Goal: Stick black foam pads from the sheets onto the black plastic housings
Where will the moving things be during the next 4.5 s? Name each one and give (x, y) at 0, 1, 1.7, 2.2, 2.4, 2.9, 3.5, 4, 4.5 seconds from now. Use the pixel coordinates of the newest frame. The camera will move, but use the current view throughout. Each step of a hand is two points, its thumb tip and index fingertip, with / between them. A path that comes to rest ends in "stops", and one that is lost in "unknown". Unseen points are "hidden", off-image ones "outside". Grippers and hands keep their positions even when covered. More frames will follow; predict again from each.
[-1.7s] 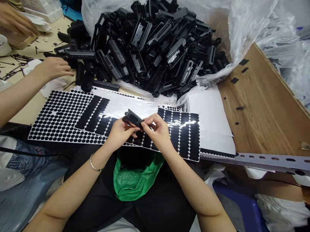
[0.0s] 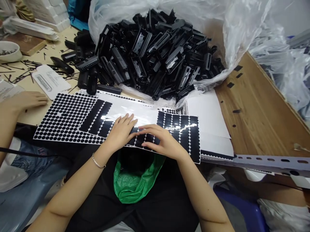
sheet of oval black foam pads: (139, 130) (139, 140) (147, 144) (140, 140) (133, 137) stops
left hand: (136, 131)/(138, 121) (144, 115)/(139, 110) (154, 121)/(151, 109) (148, 125)/(147, 113) (146, 123)/(147, 112) (146, 115)/(145, 114) (151, 116)/(146, 118) (151, 115)/(145, 117) (149, 114)/(144, 118)
right hand: (140, 145)/(135, 134) (151, 165)/(137, 131) (157, 168)/(144, 138) (154, 109)/(152, 100) (149, 105)/(149, 96) (157, 114)/(161, 107) (151, 147)/(148, 149) (156, 141)/(157, 145) (150, 142)/(150, 144)

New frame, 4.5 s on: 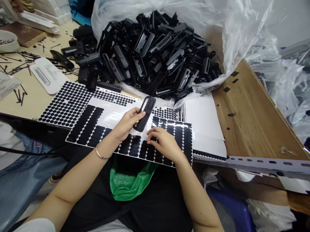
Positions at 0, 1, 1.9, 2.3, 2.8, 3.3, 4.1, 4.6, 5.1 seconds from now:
black plastic housing: (144, 114) (135, 179) (142, 123) (144, 123) (150, 122) (148, 122) stops
strip of black foam pads: (144, 147) (145, 148) (149, 151) (160, 125) (159, 111) stops
left hand: (148, 113)/(143, 116) (128, 188)/(124, 176) (149, 126)/(143, 125) (151, 125)/(151, 114) (156, 127)/(150, 117) (155, 128)/(147, 120) (157, 130)/(145, 123) (155, 131)/(145, 123) (154, 131)/(145, 123)
right hand: (148, 140)/(147, 142) (149, 140)/(150, 143) (151, 151)/(155, 148) (160, 128)/(169, 119) (155, 114)/(168, 109) (152, 116)/(167, 110) stops

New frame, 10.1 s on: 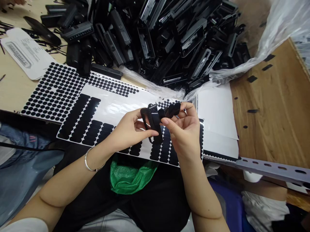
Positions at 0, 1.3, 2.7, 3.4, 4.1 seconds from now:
black plastic housing: (152, 122) (150, 117) (137, 125) (123, 137) (141, 146)
strip of black foam pads: (170, 110) (171, 112) hidden (147, 123) (147, 121)
left hand: (164, 134)/(152, 123) (160, 125)/(155, 120) (147, 106)/(140, 109) (145, 126)/(135, 129) (145, 149)/(137, 146)
right hand: (161, 118)/(179, 110) (155, 118)/(178, 113) (170, 107)/(195, 83) (146, 122)/(157, 109) (150, 116)/(158, 106)

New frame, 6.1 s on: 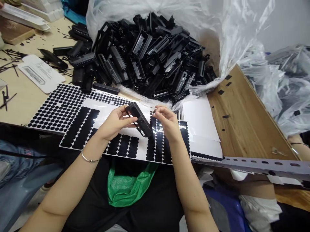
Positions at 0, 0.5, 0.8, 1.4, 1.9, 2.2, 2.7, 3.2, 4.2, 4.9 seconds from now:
black plastic housing: hidden hidden hidden hidden hidden (165, 100) (135, 109) (140, 115) (142, 120) (144, 123)
oval black foam pad: hidden hidden hidden hidden hidden hidden hidden (153, 112) (146, 115) (146, 119)
left hand: (141, 118)/(136, 112) (144, 121)/(137, 117) (144, 121)/(134, 118) (144, 131)/(128, 125) (142, 174)/(139, 163) (147, 125)/(145, 120) (140, 111)/(135, 109) (146, 117)/(140, 114) (148, 126)/(142, 120) (146, 129)/(142, 124)
right hand: (153, 112)/(152, 114) (145, 119)/(146, 123) (144, 121)/(145, 124) (142, 129)/(142, 124) (161, 104)/(156, 95) (161, 99)/(160, 96) (145, 118)/(145, 116) (153, 113)/(152, 115) (147, 114)/(147, 118) (147, 118)/(157, 117)

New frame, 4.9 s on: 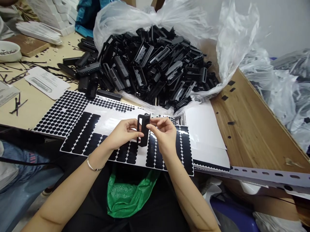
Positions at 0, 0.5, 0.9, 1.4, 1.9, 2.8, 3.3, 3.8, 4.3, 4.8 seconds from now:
black plastic housing: (143, 130) (148, 140) (148, 138) (135, 118) (141, 124) (141, 124) (141, 124) (145, 130) (142, 167) (110, 133)
black plastic housing: hidden hidden hidden hidden hidden hidden hidden hidden (182, 105) (144, 129)
left hand: (146, 135)/(142, 130) (150, 144)/(148, 137) (151, 142)/(148, 135) (137, 117)/(135, 115) (145, 124)/(142, 122) (146, 127)/(142, 122) (147, 130)/(143, 123) (148, 135)/(144, 128) (139, 176)/(140, 167) (148, 133)/(148, 122)
right hand: (146, 124)/(156, 123) (151, 123)/(148, 121) (144, 127)/(147, 118) (159, 118)/(160, 121) (154, 121)/(154, 125) (149, 124)/(149, 129) (147, 125)/(148, 128) (143, 131)/(149, 126) (169, 113)/(169, 108) (155, 125)/(154, 118)

